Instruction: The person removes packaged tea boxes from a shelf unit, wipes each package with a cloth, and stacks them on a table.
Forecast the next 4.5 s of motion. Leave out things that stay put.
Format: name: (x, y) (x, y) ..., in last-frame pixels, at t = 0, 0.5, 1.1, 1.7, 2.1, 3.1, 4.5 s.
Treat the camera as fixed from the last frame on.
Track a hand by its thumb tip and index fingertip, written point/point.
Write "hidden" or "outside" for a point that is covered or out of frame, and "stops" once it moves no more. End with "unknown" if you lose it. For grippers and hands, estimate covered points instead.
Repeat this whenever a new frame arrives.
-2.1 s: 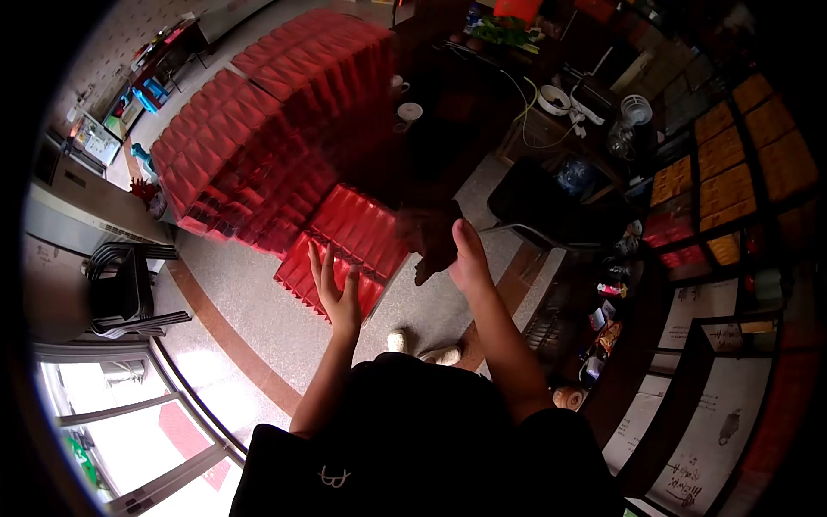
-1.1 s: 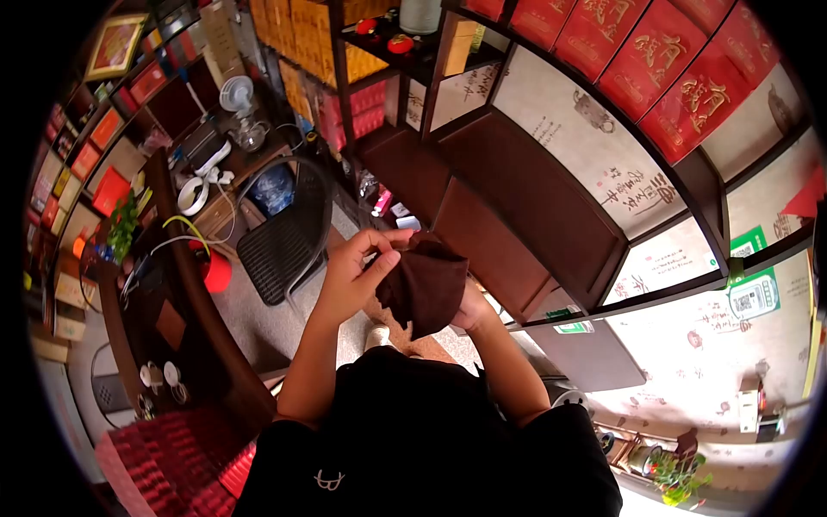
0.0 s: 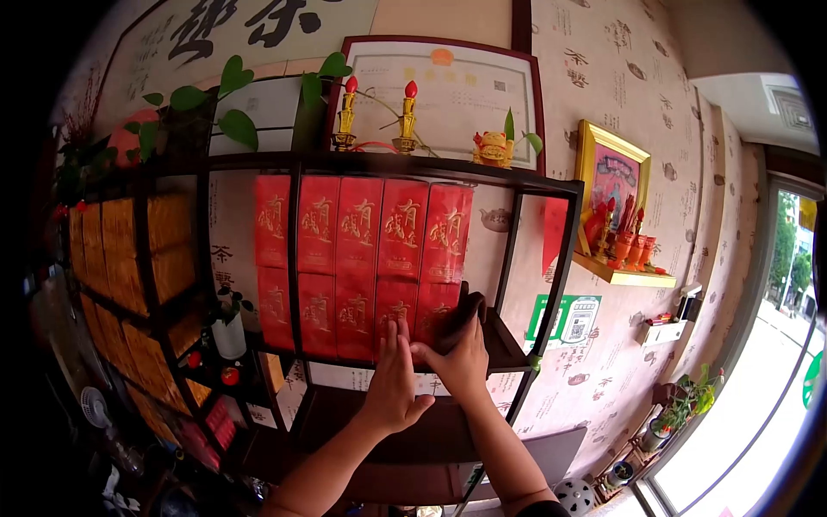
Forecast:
dark brown cloth: (460, 317) (479, 312) (449, 432) (354, 485) (391, 456) (431, 417) (392, 478)
clear box of red tea packets: (443, 265) (462, 266) (394, 325) (335, 463) (374, 448) (393, 448) (396, 455)
left hand: (437, 403)/(404, 331) (443, 387)/(413, 332) (428, 465)/(370, 384) (322, 516)/(327, 486) (360, 492)/(369, 479) (363, 474)/(372, 466) (346, 497)/(360, 492)
right hand: (413, 345)/(473, 302) (438, 333)/(485, 297) (416, 470)/(412, 451) outside/(338, 497) (386, 473)/(377, 457) (398, 422)/(406, 401) (361, 496)/(352, 473)

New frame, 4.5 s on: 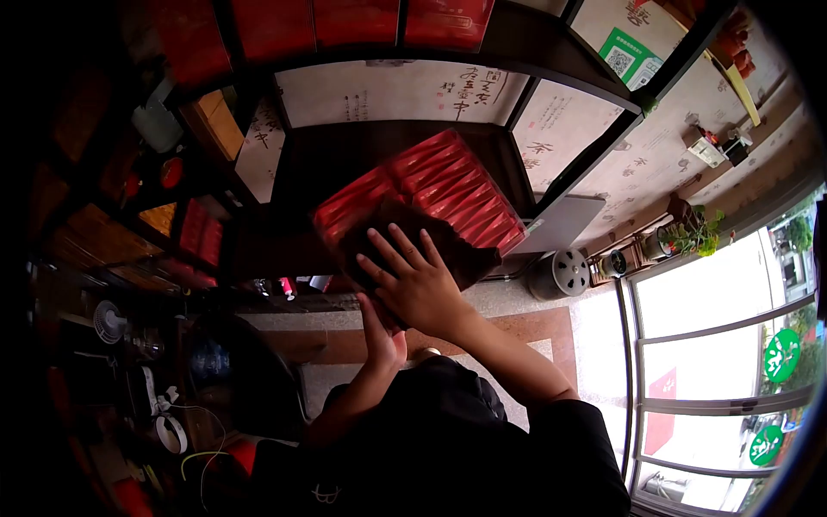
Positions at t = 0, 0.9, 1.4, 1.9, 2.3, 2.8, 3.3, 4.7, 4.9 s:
dark brown cloth: (420, 256) (508, 222) (440, 298) (457, 241) (385, 215) (448, 165) (443, 210) (477, 213) (407, 258)
clear box of red tea packets: (420, 213) (419, 225) (440, 218) (426, 224) (433, 225) (408, 253) (419, 234) (425, 248) (427, 235)
left hand: (357, 294)/(373, 275) (364, 293)/(371, 272) (397, 276)/(418, 261) (386, 301)/(398, 284) (396, 313)/(393, 293) (390, 313)/(390, 293) (392, 305)/(392, 289) (369, 304)/(388, 287) (372, 299)/(388, 287)
right hand: (379, 292)/(363, 258) (511, 202)/(507, 186) (424, 330)/(424, 302) (422, 292)/(407, 271) (317, 279)/(300, 259) (370, 182)/(387, 179) (403, 252)/(393, 211) (453, 246)/(438, 212) (412, 301)/(393, 263)

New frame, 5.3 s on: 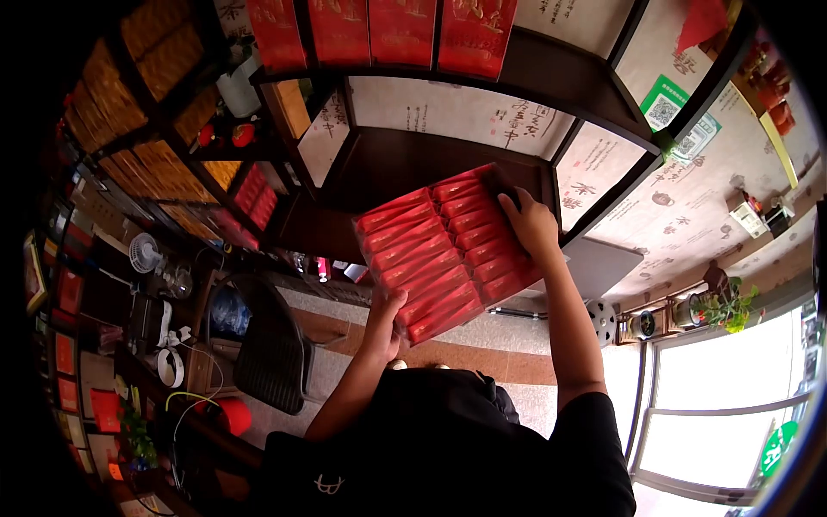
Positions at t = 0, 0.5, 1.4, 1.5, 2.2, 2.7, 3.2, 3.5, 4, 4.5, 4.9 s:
dark brown cloth: (507, 191) (589, 170) (433, 251) (430, 252) (420, 237) (472, 200) (504, 213) (477, 227) (481, 250) (441, 271) (462, 253)
clear box of red tea packets: (452, 252) (476, 235) (445, 210) (446, 211) (443, 221) (427, 237) (430, 236) (436, 233) (437, 235) (442, 231) (506, 237)
left hand: (400, 291)/(394, 271) (396, 275)/(373, 237) (382, 263)/(406, 245) (376, 271)/(396, 249) (407, 287)/(407, 265) (393, 283)/(400, 268) (384, 278)/(401, 271) (382, 271)/(403, 262) (382, 273)/(404, 264) (403, 314)/(386, 274) (423, 354)/(402, 296)
right hand: (502, 199)/(519, 188) (602, 189)/(580, 169) (412, 290)/(410, 261) (391, 290)/(386, 257) (355, 285)/(344, 244) (440, 207)/(458, 176) (484, 222)/(484, 194) (464, 254)/(460, 231) (474, 285)/(471, 261) (415, 320)/(403, 288) (383, 316)/(393, 262)

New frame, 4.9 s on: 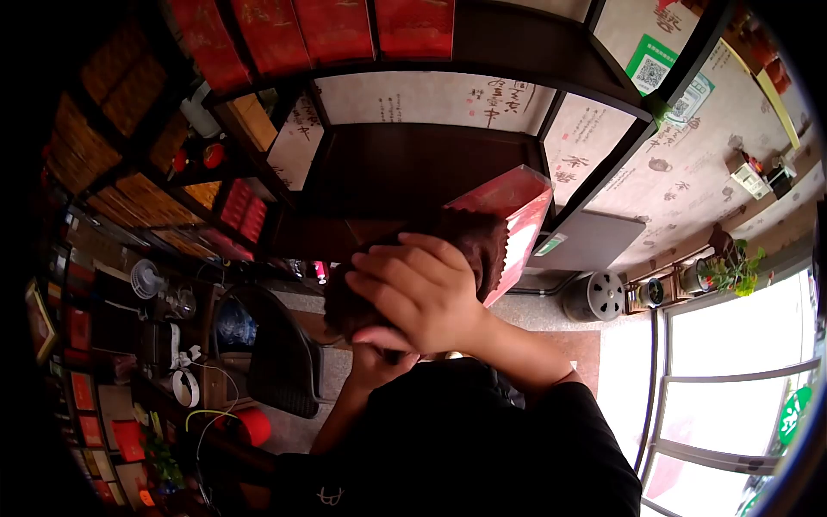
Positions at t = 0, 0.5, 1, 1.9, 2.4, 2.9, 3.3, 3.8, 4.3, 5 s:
dark brown cloth: (433, 258) (479, 224) (526, 184) (437, 264) (400, 264) (482, 202) (488, 241) (410, 273) (391, 221) (418, 292)
clear box of red tea packets: (491, 226) (417, 284) (429, 283) (413, 286) (467, 265) (409, 288) (384, 260) (407, 236) stops
left hand: (416, 357)/(388, 300) (397, 362)/(368, 304) (383, 345)/(377, 300) (378, 346)/(388, 306) (402, 347)/(388, 297) (378, 361)/(359, 300) (356, 347)/(347, 302) (372, 320)/(372, 292) (316, 293)/(363, 269) (352, 286)/(373, 272)
right hand: (355, 334)/(359, 277) (476, 175)/(493, 187) (535, 109)/(560, 148) (435, 214)/(450, 173) (362, 331)/(349, 265) (453, 214)/(474, 173) (482, 234)/(494, 216) (394, 315)/(380, 282) (356, 252)/(352, 214) (429, 324)/(409, 323)

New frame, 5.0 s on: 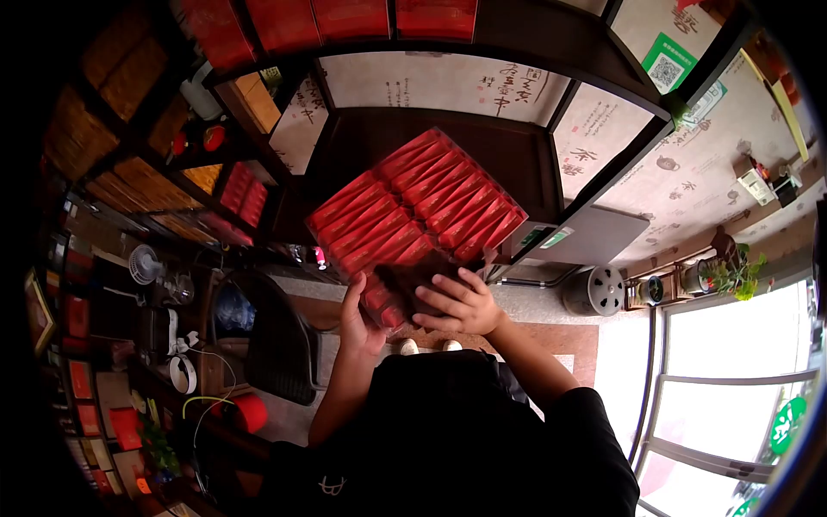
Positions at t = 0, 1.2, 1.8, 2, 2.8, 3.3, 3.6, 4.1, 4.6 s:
dark brown cloth: (424, 282) hidden hidden (371, 365) outside outside (451, 471) (369, 342) (566, 100)
clear box of red tea packets: (416, 222) (285, 272) (303, 421) (358, 468) outside outside outside hidden hidden
clear box of red tea packets: (437, 19) (437, 19) (437, 19) (437, 19) (437, 19) (437, 19) (437, 19) (437, 19) outside
left hand: (356, 274)/(377, 260) (298, 373)/(309, 336) (377, 469)/(350, 448) (434, 495)/(408, 488) outside outside (530, 372)/(527, 375) (539, 246)/(535, 233) (499, 2)/outside
right hand: (433, 316)/(414, 314) (366, 308)/(349, 298) (340, 274)/(303, 313) (347, 353)/(329, 360) outside outside/(374, 516) (456, 472)/(451, 470) (386, 341)/(364, 337) (597, 107)/(596, 67)

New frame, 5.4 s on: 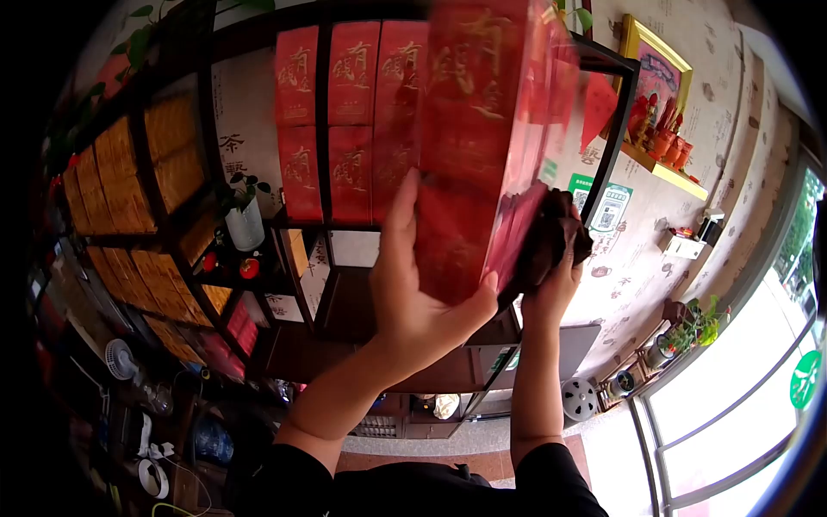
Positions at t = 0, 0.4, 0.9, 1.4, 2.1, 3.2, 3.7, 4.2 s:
dark brown cloth: (553, 239) (525, 380) (464, 314) (395, 326) (437, 364) (424, 307) (495, 358) (470, 381)
clear box of red tea packets: (488, 149) (421, 331) (403, 361) (413, 367) (412, 366) (408, 372) (410, 356) (411, 354)
left hand: (489, 277)/(414, 172) (403, 455)/(372, 376) (394, 407)/(386, 379) (404, 412)/(396, 385) (380, 398)/(400, 386) (379, 394)/(391, 385) (386, 383)/(399, 374) (390, 383)/(403, 376)
right hand: (572, 230)/(567, 206) (544, 369)/(557, 339) (443, 331)/(455, 320) (381, 341)/(372, 317) (425, 386)/(428, 356) (419, 306)/(426, 300) (492, 362)/(497, 350) (462, 380)/(478, 367)

